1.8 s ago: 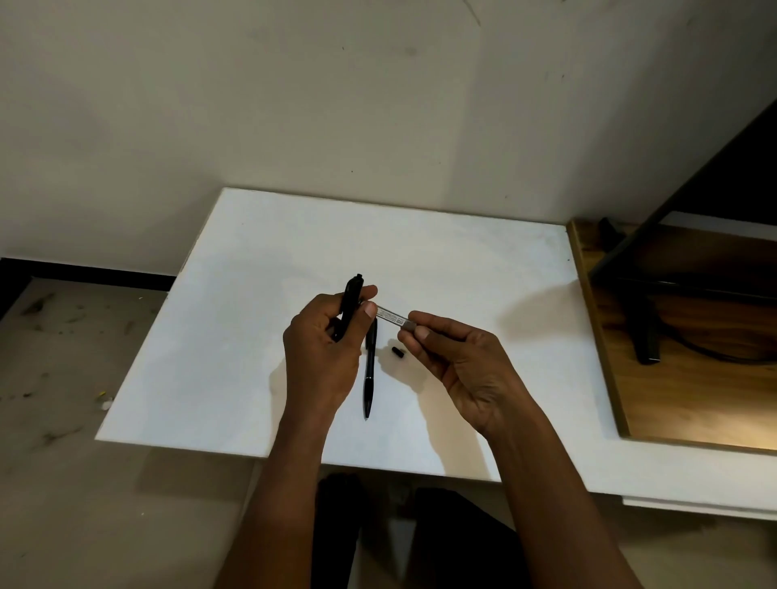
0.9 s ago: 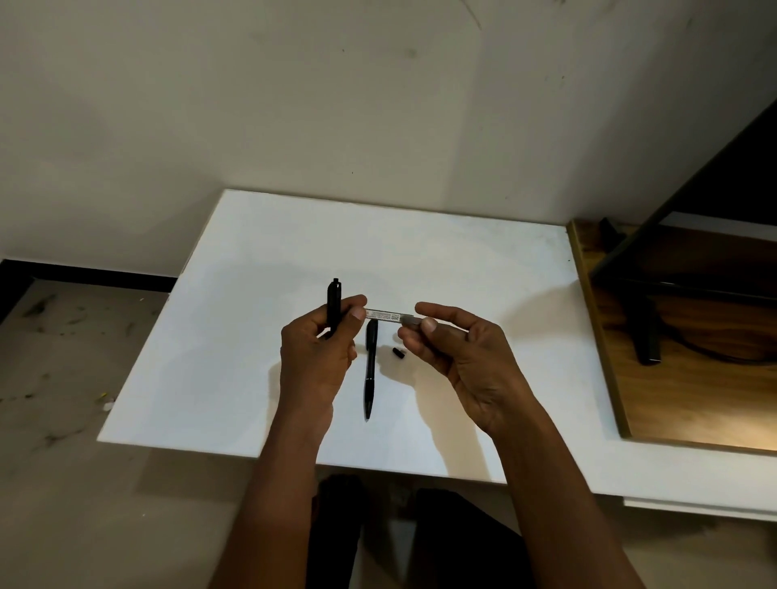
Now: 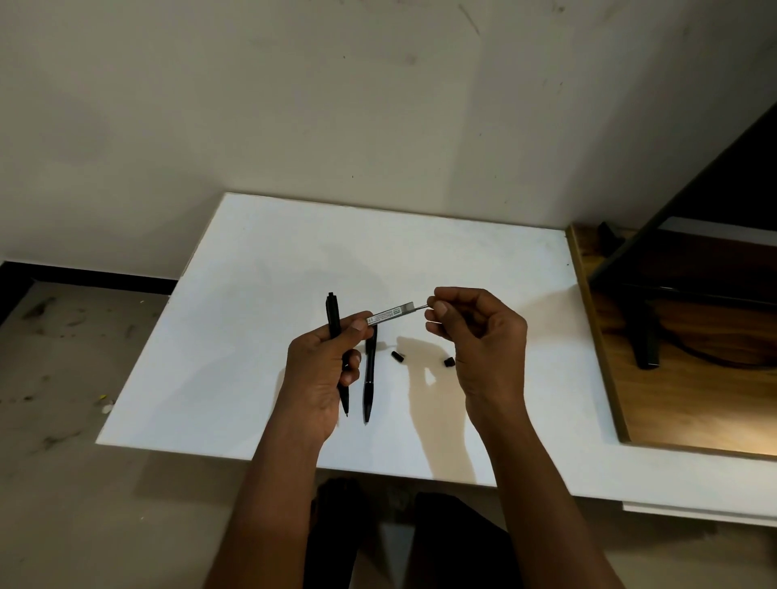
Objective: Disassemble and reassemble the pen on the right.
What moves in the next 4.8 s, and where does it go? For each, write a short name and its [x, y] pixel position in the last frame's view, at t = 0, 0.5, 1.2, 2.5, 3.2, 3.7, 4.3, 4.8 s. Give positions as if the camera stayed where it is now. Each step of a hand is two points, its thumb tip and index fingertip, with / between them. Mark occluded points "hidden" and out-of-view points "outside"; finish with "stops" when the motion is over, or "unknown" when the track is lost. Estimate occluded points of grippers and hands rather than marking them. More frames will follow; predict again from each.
black mechanical pencil: [339, 350] [341, 352] [361, 358] [355, 355] [354, 355] [353, 354] [375, 343] [375, 344]
clear pencil lead case: [390, 313] [391, 313] [416, 323] hidden [449, 324] stops
thin pencil lead: [420, 307] [423, 306] [412, 314] [424, 329] [427, 327] [435, 321] [441, 301] [434, 305]
left hand: [364, 326]/[369, 319] [366, 329]/[371, 321] [399, 347]/[400, 340] [387, 338]/[388, 329] [385, 339]/[386, 330] [384, 338]/[385, 329] [398, 328]/[410, 324] [403, 330]/[413, 325]
right hand: [442, 307]/[438, 295] [442, 301]/[444, 292] [445, 303]/[446, 293] [453, 314]/[449, 309] [457, 313]/[452, 307] [464, 308]/[463, 300] [473, 283]/[482, 275] [463, 288]/[471, 282]

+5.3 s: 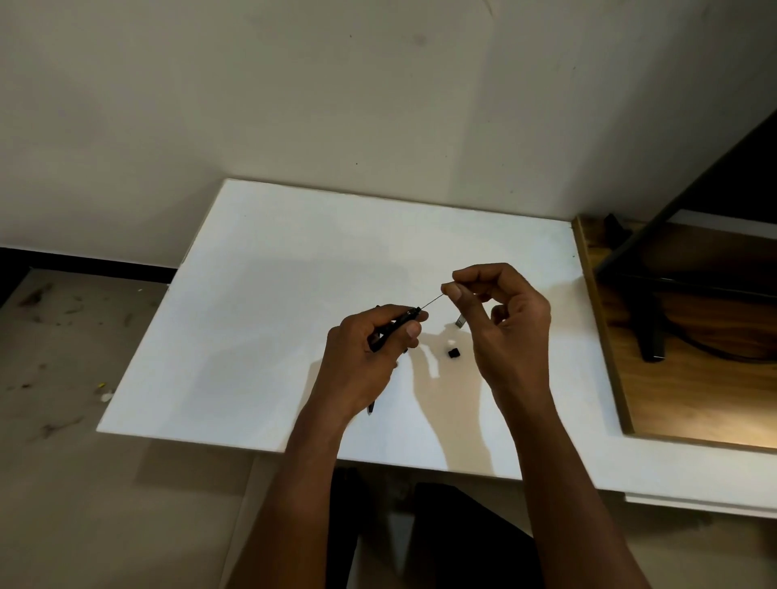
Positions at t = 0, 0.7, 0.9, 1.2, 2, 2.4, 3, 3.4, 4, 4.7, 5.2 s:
black mechanical pencil: [382, 334] [362, 329] [348, 316] [345, 317] [358, 330] [367, 334] [366, 338] [366, 339] [359, 333] [345, 320] [339, 336]
black click pen: [370, 406] [370, 406] [370, 406] [370, 406] [370, 406] [370, 406] [370, 406] [370, 406] [370, 406] [370, 406] [354, 362]
small black pencil end cap: [396, 351] [396, 351] [396, 351] [396, 351] [396, 351] [396, 351] [396, 351] [396, 351] [396, 351] [396, 351] [364, 368]
left hand: [412, 321]/[422, 311] [388, 312]/[398, 304] [366, 299]/[370, 281] [362, 296]/[358, 286] [381, 317]/[379, 310] [391, 322]/[389, 316] [393, 329]/[391, 324] [395, 330]/[395, 327] [383, 320]/[378, 316] [360, 307]/[359, 298] [352, 328]/[354, 328]
right hand: [450, 286]/[458, 280] [442, 294]/[432, 283] [421, 326]/[412, 320] [415, 343]/[406, 335] [421, 317]/[416, 314] [410, 309]/[405, 302] [413, 318]/[407, 312] [411, 321]/[405, 316] [403, 320]/[398, 302] [394, 353]/[389, 344] [376, 371]/[375, 352]

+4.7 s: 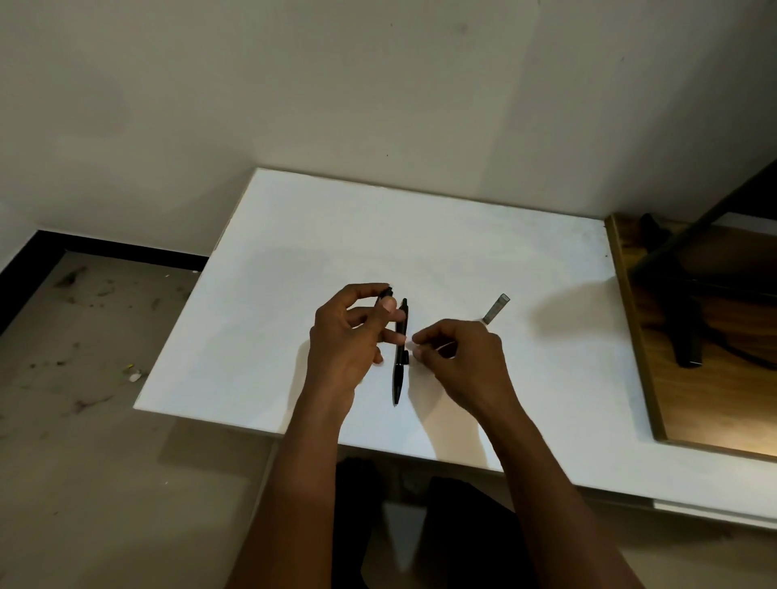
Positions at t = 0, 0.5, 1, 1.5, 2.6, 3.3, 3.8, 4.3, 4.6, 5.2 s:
black mechanical pencil: [375, 311] [367, 327] [370, 328] [386, 323] [408, 321] [510, 315] [543, 329] stops
black click pen: [401, 352] [392, 352] [385, 315] stops
small black pencil end cap: [406, 357] [406, 358] [412, 355] [428, 313] [429, 306] [574, 280] [618, 307] stops
left hand: [391, 298]/[389, 290] [381, 320]/[382, 320] [385, 323]/[384, 321] [412, 322]/[410, 308] [426, 319]/[421, 309] [423, 309]/[430, 329] [462, 363]/[469, 353] [467, 355]/[472, 349] stops
right hand: [420, 347]/[416, 338] [402, 364]/[402, 344] [413, 354]/[419, 353] [445, 313]/[427, 303] [438, 306]/[432, 299] [581, 267]/[544, 298] [599, 283]/[582, 331] [596, 281]/[582, 326] stops

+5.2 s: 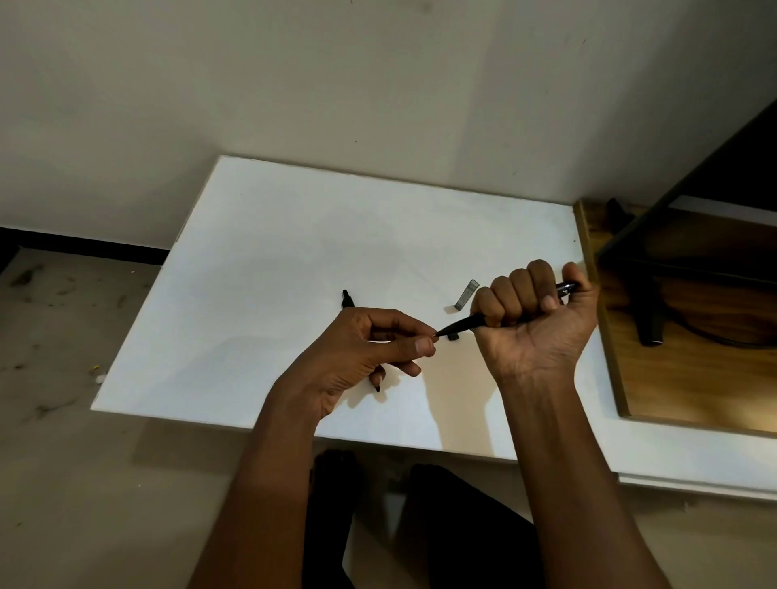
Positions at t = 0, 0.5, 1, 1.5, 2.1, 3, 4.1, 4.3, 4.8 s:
black mechanical pencil: [505, 311] [506, 311] [505, 312] [505, 310] [517, 296] [517, 302] [514, 306] stops
small black pencil end cap: [574, 285] [576, 287] [572, 287] [573, 284] [588, 254] [589, 266] [582, 276] stops
left hand: [434, 340]/[438, 331] [433, 338]/[437, 332] [433, 340]/[437, 332] [432, 339]/[436, 332] [430, 341]/[435, 337] [440, 342]/[445, 333] [438, 337]/[440, 337] [436, 337]/[441, 339] [431, 340]/[436, 347]
right hand: [554, 263]/[545, 307] [553, 262]/[546, 307] [551, 263]/[544, 308] [552, 261]/[544, 307] [578, 228]/[546, 297] [573, 243]/[552, 297] [567, 254]/[553, 301] [566, 251]/[550, 300] [560, 254]/[545, 301]

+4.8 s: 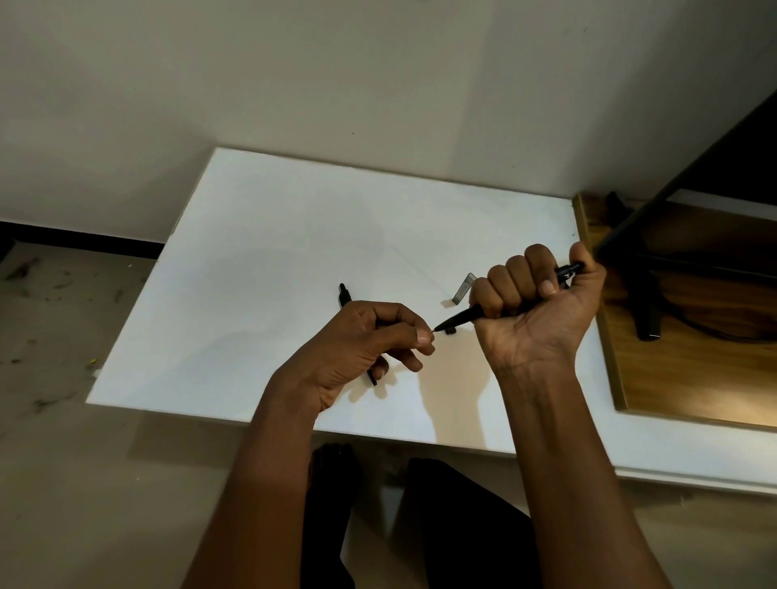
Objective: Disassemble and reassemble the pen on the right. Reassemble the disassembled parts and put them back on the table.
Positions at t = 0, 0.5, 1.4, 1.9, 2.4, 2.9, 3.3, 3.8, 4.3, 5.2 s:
black mechanical pencil: [507, 299] [506, 299] [510, 300] [513, 299] [513, 299] [511, 300] [514, 293] [514, 293] [456, 279] [390, 333]
black click pen: [346, 298] [346, 298] [346, 298] [346, 298] [346, 298] [346, 298] [346, 298] [346, 298] [346, 298] [373, 331]
small black pencil end cap: [578, 266] [574, 267] [578, 271] [581, 270] [578, 271] [576, 272] [580, 259] [582, 259] [485, 224] [390, 284]
left hand: [428, 333]/[434, 339] [429, 332]/[434, 338] [430, 329]/[439, 330] [431, 329]/[441, 329] [433, 330]/[442, 330] [432, 330]/[439, 330] [436, 330]/[441, 333] [429, 328]/[437, 331] [373, 305]/[374, 309] [381, 320]/[369, 310]
right hand: [559, 246]/[543, 293] [555, 247]/[542, 294] [566, 247]/[547, 296] [563, 249]/[548, 295] [561, 249]/[550, 295] [557, 250]/[548, 294] [565, 238]/[544, 290] [567, 238]/[546, 289] [462, 259]/[448, 235] [385, 308]/[394, 313]

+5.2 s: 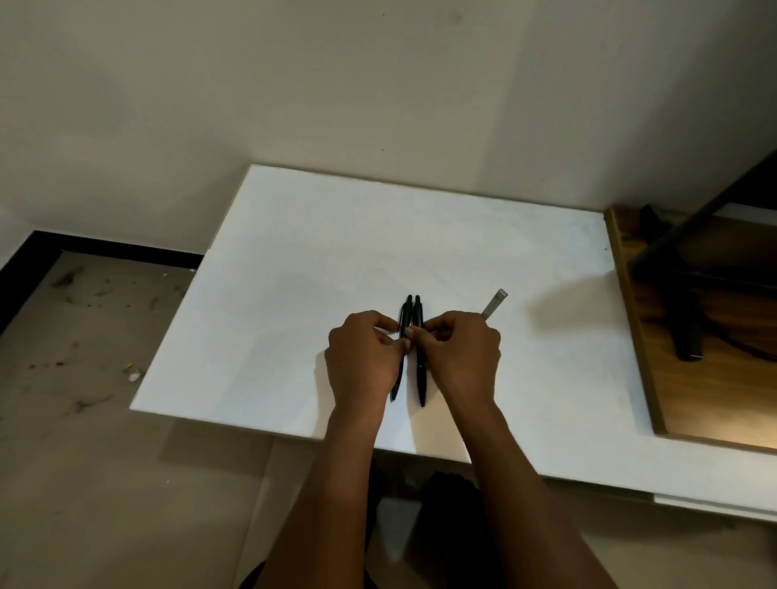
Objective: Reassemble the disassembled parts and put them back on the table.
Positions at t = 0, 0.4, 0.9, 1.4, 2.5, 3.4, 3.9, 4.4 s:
black mechanical pencil: [420, 350] [422, 349] [433, 381] stops
black click pen: [402, 346] [403, 346] [402, 367] [401, 387] stops
clear pencil lead case: [494, 304] [494, 304] [494, 304] [494, 304] [461, 301] [463, 305] [470, 313] [463, 355]
black lead case cap: [481, 346] [481, 346] [481, 346] [485, 344] [509, 286] [497, 301] [499, 296] [471, 328]
left hand: [409, 335]/[396, 324] [413, 331]/[398, 324] [444, 303]/[442, 306] [503, 307]/[500, 272] [478, 300]/[486, 296] [477, 305]/[485, 300] [492, 294]/[481, 286] [398, 274]/[389, 276]
right hand: [412, 323]/[421, 327] [420, 323]/[426, 329] [513, 331]/[510, 329] [476, 345]/[474, 336] [506, 294]/[508, 281] [498, 306]/[494, 295] [497, 286]/[496, 272] [461, 321]/[471, 320]

